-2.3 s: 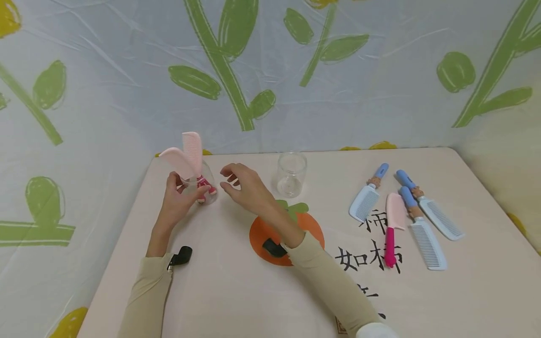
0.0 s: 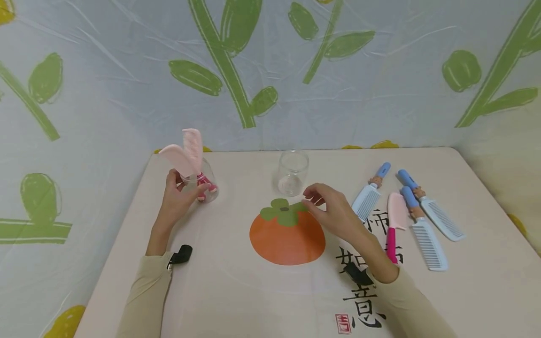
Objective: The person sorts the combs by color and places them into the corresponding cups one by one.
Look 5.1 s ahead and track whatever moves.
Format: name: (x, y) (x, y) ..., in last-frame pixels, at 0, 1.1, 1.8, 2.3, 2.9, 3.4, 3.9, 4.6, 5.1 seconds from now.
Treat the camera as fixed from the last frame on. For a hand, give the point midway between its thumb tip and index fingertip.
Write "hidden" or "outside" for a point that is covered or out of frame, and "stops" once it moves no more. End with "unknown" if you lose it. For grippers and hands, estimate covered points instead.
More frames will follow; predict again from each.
pink comb with magenta handle: (395, 228) (395, 228) (395, 228) (391, 229) (391, 218) (379, 206) (368, 190) (345, 174) (329, 169)
right hand: (313, 201) (362, 211) (392, 224) (398, 228) (401, 215) (391, 203) (382, 190) (360, 176) (344, 172)

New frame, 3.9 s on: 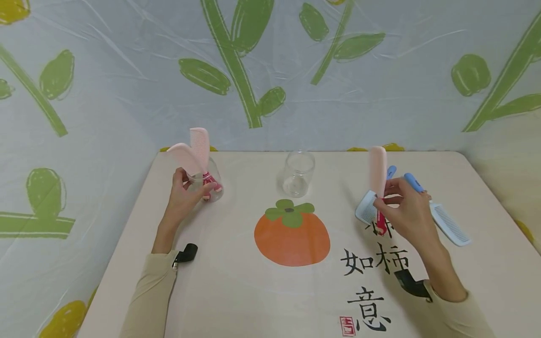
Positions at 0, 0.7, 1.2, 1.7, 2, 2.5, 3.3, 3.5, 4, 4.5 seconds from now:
pink comb with magenta handle: (380, 192) (358, 176) (343, 170) (328, 164) (318, 161) (298, 155) (268, 144) (260, 140) (242, 136) (221, 135)
right hand: (389, 192) (367, 178) (352, 173) (338, 170) (328, 167) (306, 162) (273, 153) (264, 151) (245, 145) (225, 142)

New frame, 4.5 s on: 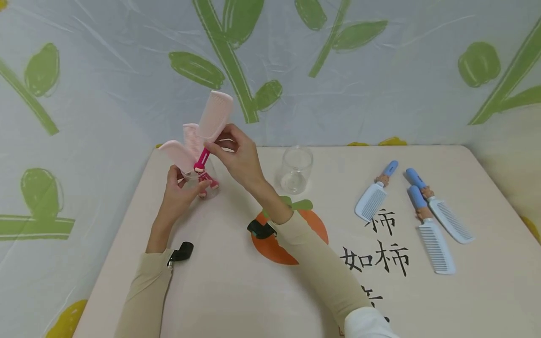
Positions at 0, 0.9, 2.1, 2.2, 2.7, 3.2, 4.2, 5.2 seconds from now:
pink comb with magenta handle: (211, 134) (189, 160) (189, 163) stops
right hand: (218, 139) (201, 162) (202, 168) (204, 168) (206, 169) (209, 161) (233, 172) (258, 187)

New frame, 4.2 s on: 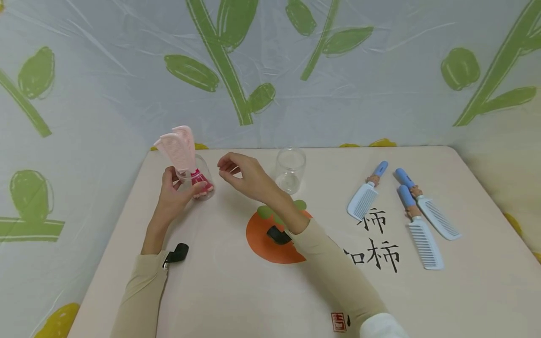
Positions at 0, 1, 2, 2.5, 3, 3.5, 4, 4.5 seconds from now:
left hand: (201, 175) (206, 178) (202, 192) (227, 198) (249, 194) (269, 188) (283, 185) (290, 178)
right hand: (227, 172) (252, 186) (286, 190) (307, 197) (330, 200) (355, 194) (372, 187) (382, 182)

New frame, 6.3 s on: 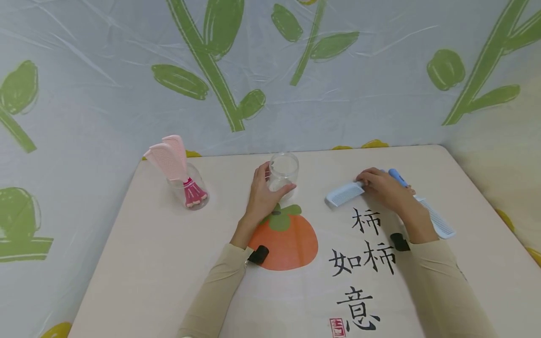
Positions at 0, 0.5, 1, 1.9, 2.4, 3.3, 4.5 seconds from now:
light blue comb with blue handle: (358, 188) (354, 182) (345, 170) (335, 148) (332, 134) (309, 138) (296, 154)
right hand: (370, 185) (365, 181) (355, 174) (337, 156) (331, 143) (308, 148) (298, 155)

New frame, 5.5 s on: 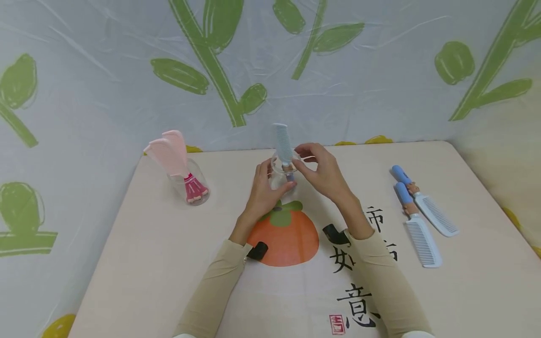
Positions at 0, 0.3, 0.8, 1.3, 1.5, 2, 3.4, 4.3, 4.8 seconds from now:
light blue comb with blue handle: (417, 225) (417, 225) (417, 225) (417, 225) (417, 225) (417, 225) (414, 227) (390, 214) (374, 205)
right hand: (304, 156) (310, 160) (325, 162) (349, 166) (361, 168) (383, 175) (420, 209) (406, 209) (392, 207)

